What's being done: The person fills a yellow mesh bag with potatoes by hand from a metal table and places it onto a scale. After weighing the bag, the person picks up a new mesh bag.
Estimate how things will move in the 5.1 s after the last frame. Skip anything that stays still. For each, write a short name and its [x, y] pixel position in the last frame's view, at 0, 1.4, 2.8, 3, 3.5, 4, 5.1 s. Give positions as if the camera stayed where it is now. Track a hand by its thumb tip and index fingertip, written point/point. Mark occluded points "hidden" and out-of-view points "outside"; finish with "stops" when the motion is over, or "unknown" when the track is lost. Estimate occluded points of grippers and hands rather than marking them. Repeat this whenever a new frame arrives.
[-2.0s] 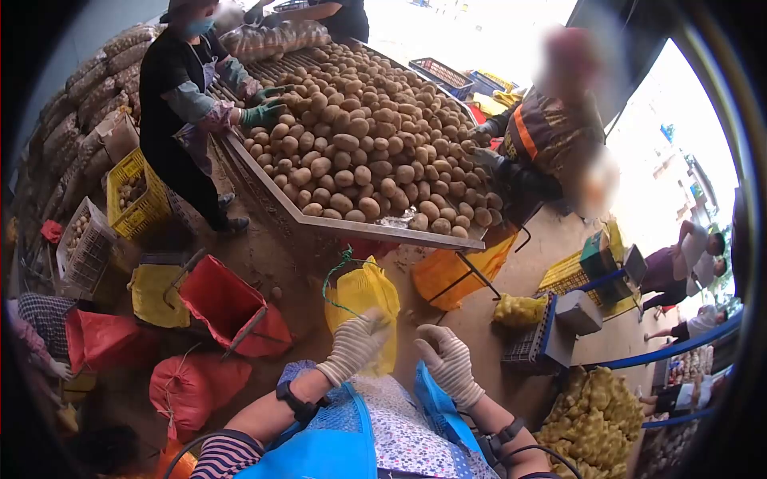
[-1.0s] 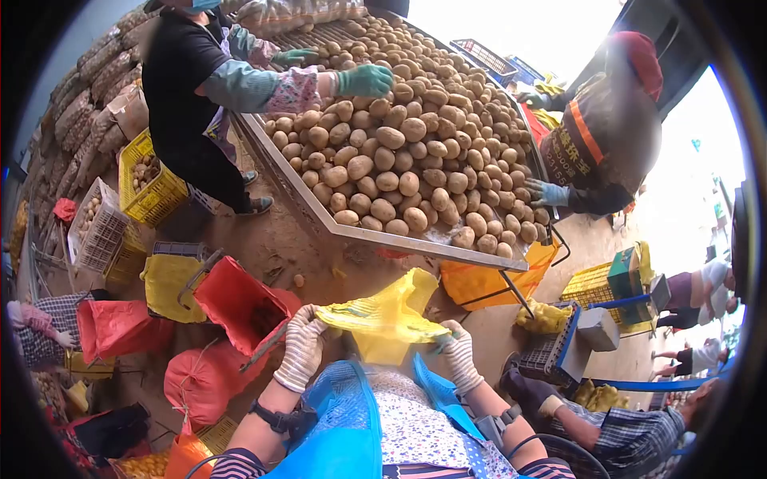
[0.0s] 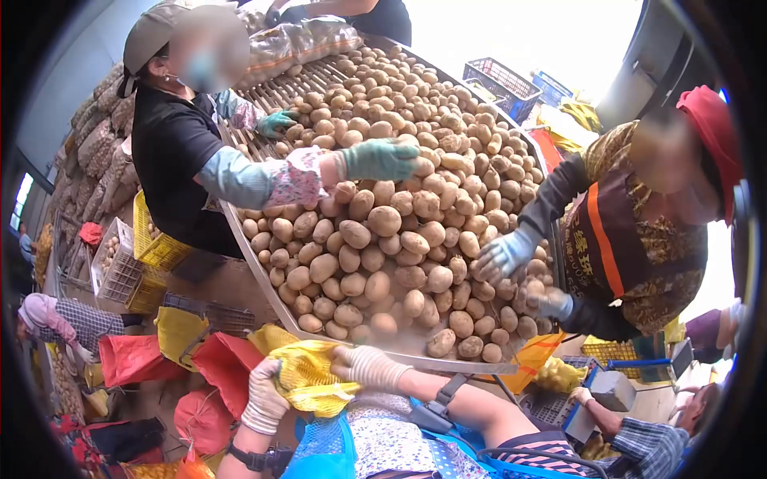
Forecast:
yellow mesh bag: [309, 375] [356, 321] [336, 294] [339, 290] [374, 289] [394, 298] [358, 284]
large oval potato: hidden hidden hidden hidden [396, 251] [437, 256] hidden
left hand: [278, 365]/[295, 351] [339, 318]/[358, 310] [299, 267]/[328, 268] [309, 264]/[333, 266] [384, 248]/[398, 246] [402, 262]/[406, 258] [318, 257]/[342, 259]
right hand: [336, 369]/[335, 352] [387, 328]/[394, 318] [352, 197]/[357, 197] [360, 175]/[358, 155] [402, 232]/[402, 241] [444, 261]/[434, 246] [442, 240]/[452, 225]

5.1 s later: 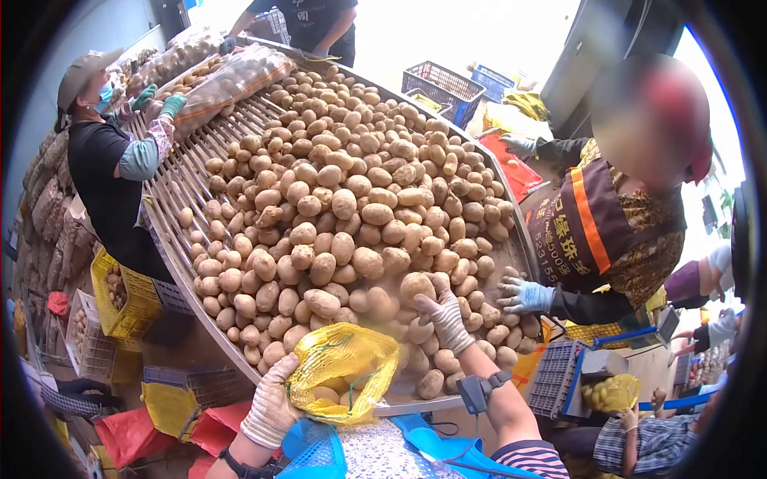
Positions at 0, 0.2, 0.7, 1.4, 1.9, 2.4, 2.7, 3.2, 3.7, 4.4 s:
yellow mesh bag: [343, 374] [361, 375] [348, 389] [324, 355] [325, 355] [341, 365] [329, 376] [336, 351] [314, 345] [306, 342]
large rough potato: [417, 290] [442, 300] hidden hidden hidden hidden hidden hidden hidden hidden
left hand: [294, 357]/[318, 349] [314, 358]/[335, 349] [298, 359]/[326, 354] [272, 326]/[291, 322] [274, 323]/[294, 320] [293, 331]/[316, 326] [278, 329]/[303, 322] [286, 316]/[307, 312] [258, 311]/[276, 310] [245, 305]/[265, 302]
right hand: [415, 299]/[422, 276] [465, 299]/[437, 288] [372, 395]/[379, 384] [368, 209]/[369, 189] [336, 222]/[336, 199] [404, 222]/[372, 231] [352, 389]/[354, 376] [386, 249]/[382, 232] [373, 203]/[373, 181] [327, 237]/[333, 236]

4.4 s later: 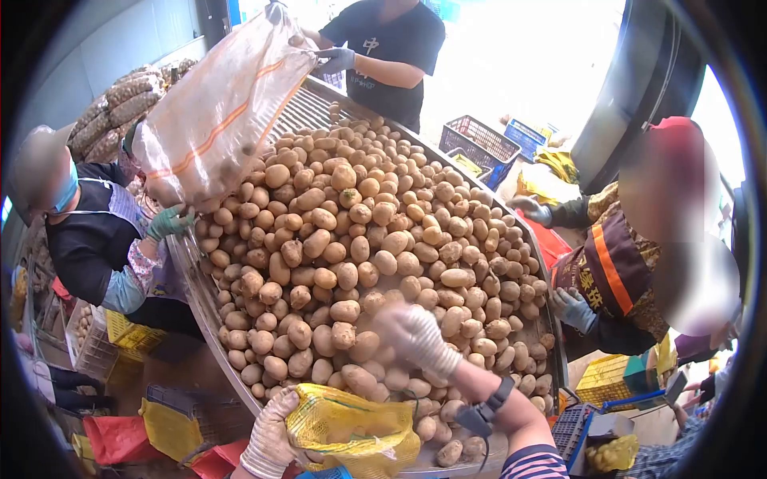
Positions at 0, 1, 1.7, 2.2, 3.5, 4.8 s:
yellow mesh bag: [354, 431] [338, 452] [371, 440] [343, 466] [372, 452] [363, 436]
left hand: [293, 392]/[312, 389] [281, 415]/[301, 410] [330, 423]/[352, 424] [287, 448]/[315, 440] [324, 440]/[347, 433] [326, 354]/[336, 341]
right hand: [381, 329]/[384, 326] [379, 454]/[366, 445] [430, 283]/[401, 277] [393, 405]/[381, 388] [439, 353]/[394, 366] [408, 324]/[387, 329]

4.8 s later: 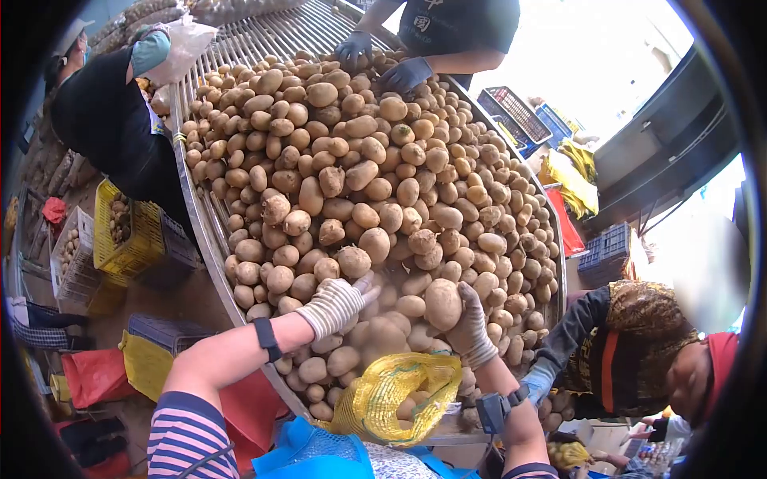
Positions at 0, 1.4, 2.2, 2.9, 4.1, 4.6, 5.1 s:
yellow mesh bag: [395, 399] [392, 440] [403, 373] stops
large pale potato: [442, 304] [398, 438] hidden hidden hidden hidden hidden
large dusty potato: hidden hidden hidden [464, 250] [477, 298] [463, 287] [448, 279]
small pale potato: hidden hidden hidden hidden [292, 223] [118, 259] hidden
left hand: [356, 301]/[369, 287] [386, 447]/[396, 419] [379, 334]/[377, 323] [358, 186]/[363, 160] [295, 210]/[286, 190] [117, 254]/[123, 255] [320, 198]/[299, 180]
right hand: [464, 282]/[436, 283] [408, 456]/[397, 429] [375, 260]/[363, 239] [461, 243]/[462, 237] [481, 293]/[468, 288] [467, 276]/[452, 276] [456, 274]/[446, 267]

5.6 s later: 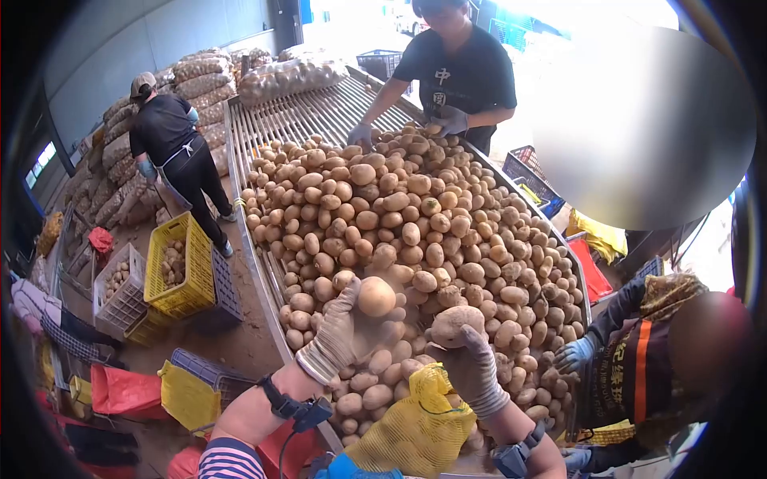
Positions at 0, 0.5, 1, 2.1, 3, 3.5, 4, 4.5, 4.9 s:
yellow mesh bag: [413, 429] [413, 429] [418, 420] [373, 468] [423, 449] [408, 433] [428, 415] [435, 389] [435, 389]
large dusty potato: [457, 327] [521, 432] [533, 416] hidden hidden hidden hidden hidden hidden
smooth golden potato: [375, 297] [514, 376] hidden hidden hidden hidden hidden hidden hidden
brown potato: hidden hidden hidden hidden hidden [499, 340] [482, 360] hidden hidden
left hand: [351, 276]/[383, 279] [522, 392]/[514, 361] [444, 387]/[433, 359] [323, 466]/[341, 461] [393, 403]/[420, 399] [363, 408]/[380, 399] [396, 369]/[417, 368] [373, 333]/[377, 310] [421, 310]/[432, 298]
right hand: [469, 330]/[452, 318] [539, 430]/[514, 421] [532, 422]/[534, 400] [452, 356]/[451, 344] [452, 422]/[437, 399] [498, 329]/[516, 317] [490, 360]/[479, 340] [469, 287]/[467, 275] [457, 314]/[458, 291]

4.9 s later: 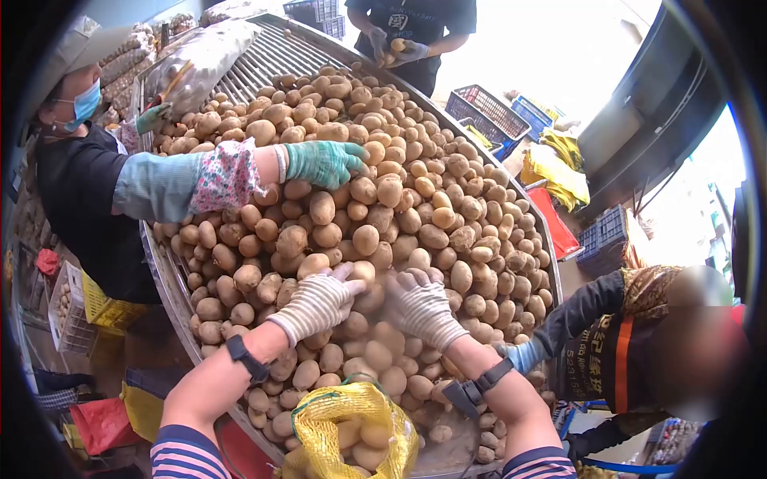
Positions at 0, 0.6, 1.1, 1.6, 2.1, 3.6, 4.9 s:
yellow mesh bag: [354, 433] [354, 433] [354, 433] [354, 433] [354, 433] outside [342, 459]
rough round potato: hidden hidden hidden [379, 228] [321, 260] hidden hidden
brown potato: hidden hidden hidden hidden [437, 202] [358, 450] hidden
left hand: [344, 310]/[357, 292] [383, 255]/[389, 243] [410, 222]/[410, 217] [369, 203]/[393, 228] [300, 239]/[341, 258] [335, 435]/[349, 421] [294, 407]/[307, 399]
right hand: [393, 308]/[391, 278] [389, 257]/[395, 245] [441, 298]/[437, 282] [453, 269]/[442, 281] [421, 225]/[425, 213] [358, 460]/[359, 423] [414, 380]/[378, 365]

